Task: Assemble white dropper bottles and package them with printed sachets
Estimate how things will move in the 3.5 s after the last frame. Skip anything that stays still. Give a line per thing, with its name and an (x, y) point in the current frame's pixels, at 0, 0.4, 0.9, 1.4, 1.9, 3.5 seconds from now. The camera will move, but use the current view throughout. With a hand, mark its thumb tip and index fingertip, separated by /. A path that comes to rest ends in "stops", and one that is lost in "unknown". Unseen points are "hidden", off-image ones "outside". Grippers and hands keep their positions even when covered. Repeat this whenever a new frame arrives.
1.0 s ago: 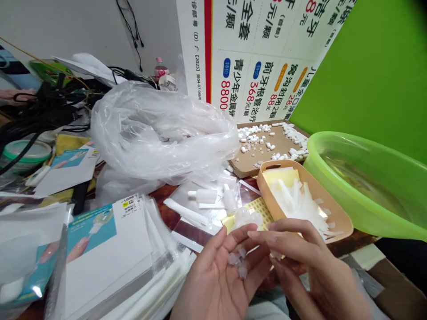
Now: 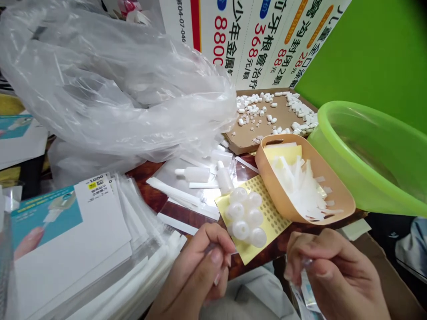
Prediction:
left hand: (230, 246)/(230, 260) (224, 260)/(245, 267) (214, 252)/(230, 256) (217, 247)/(232, 250) (226, 249)/(248, 259) (224, 264)/(242, 268)
right hand: (307, 261)/(306, 258) (299, 241)/(301, 251) (253, 287)/(250, 290) (244, 242)/(247, 235) (240, 273)/(238, 270) (216, 264)/(216, 251)

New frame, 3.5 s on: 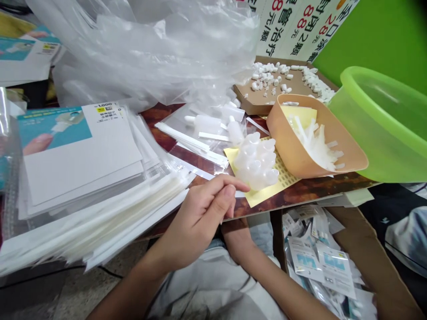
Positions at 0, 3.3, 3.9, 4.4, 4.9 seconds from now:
small translucent dropper tip: hidden hidden hidden (295, 246) (296, 184)
left hand: (233, 186)/(250, 194) (231, 191)/(249, 195) (228, 185)/(243, 190) (227, 185)/(248, 165) (237, 181)/(258, 164)

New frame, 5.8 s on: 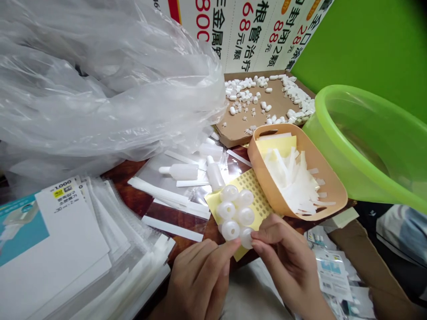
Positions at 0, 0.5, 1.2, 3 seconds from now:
left hand: (223, 264)/(239, 244) (218, 272)/(232, 253) (205, 279)/(213, 269) unknown
right hand: (253, 243)/(256, 253) (254, 241)/(257, 253) (235, 306)/(225, 279) (295, 257)/(294, 260)

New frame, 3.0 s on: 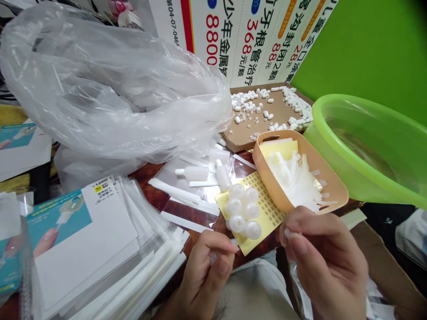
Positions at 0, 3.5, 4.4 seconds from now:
small translucent dropper tip: (287, 233) (240, 222) hidden
right hand: (293, 237)/(292, 237) (251, 223)/(245, 231) (245, 225)/(240, 236)

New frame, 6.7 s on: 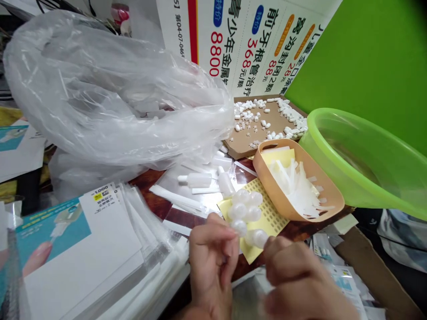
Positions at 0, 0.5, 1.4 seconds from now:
small translucent dropper tip: hidden (328, 201) (260, 196)
right hand: (280, 307)/(267, 308) (332, 198)/(324, 201) (262, 196)/(260, 197)

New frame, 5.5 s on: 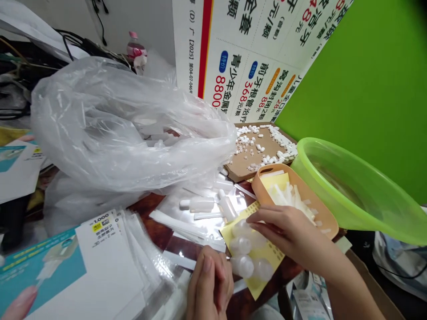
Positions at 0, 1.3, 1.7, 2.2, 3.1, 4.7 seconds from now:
right hand: (254, 225)/(249, 232) (272, 243)/(270, 248) (258, 241)/(249, 252) (263, 245)/(252, 256) (253, 255)/(251, 273) (256, 137)/(258, 138)

